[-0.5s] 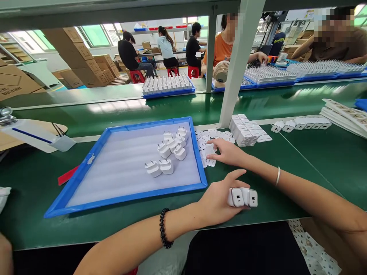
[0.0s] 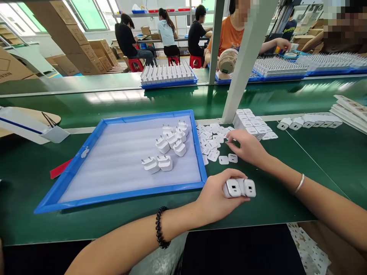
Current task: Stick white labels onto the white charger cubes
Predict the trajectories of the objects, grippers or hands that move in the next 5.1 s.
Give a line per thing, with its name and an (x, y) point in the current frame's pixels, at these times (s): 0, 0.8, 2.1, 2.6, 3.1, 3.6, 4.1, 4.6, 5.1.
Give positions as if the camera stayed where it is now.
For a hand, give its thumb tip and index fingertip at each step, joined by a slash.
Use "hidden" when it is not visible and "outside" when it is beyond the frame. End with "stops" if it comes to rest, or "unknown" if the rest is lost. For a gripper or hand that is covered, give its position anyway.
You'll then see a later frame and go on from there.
pair of white charger cubes: (240, 188) (221, 163) (225, 166) (225, 167) (226, 169) (225, 167) (228, 174) (220, 160) (227, 166)
white square label: (228, 139) (240, 146) (235, 162) (235, 163) (235, 165) (234, 165) (238, 172) (227, 157) (237, 164)
left hand: (255, 205)/(247, 181) (236, 171)/(225, 158) (237, 171)/(230, 159) (236, 172)/(230, 160) (238, 173)/(233, 161) (239, 173)/(232, 161) (239, 181)/(238, 166) (237, 170)/(223, 157) (243, 175)/(223, 140)
right hand: (228, 144)/(232, 146) (239, 150)/(233, 138) (237, 164)/(240, 159) (235, 168)/(242, 160) (233, 169)/(241, 161) (230, 171)/(225, 157) (233, 159)/(233, 166) (232, 149)/(229, 151) (236, 165)/(238, 161)

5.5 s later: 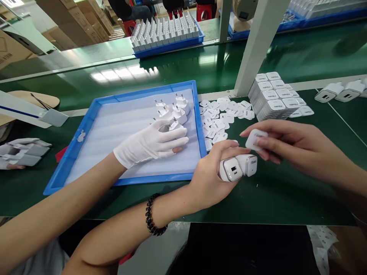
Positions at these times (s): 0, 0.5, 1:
white square label: (256, 140) (244, 167) (243, 168)
right hand: (252, 140)/(246, 142) (243, 167)/(233, 166) (240, 168)/(234, 168)

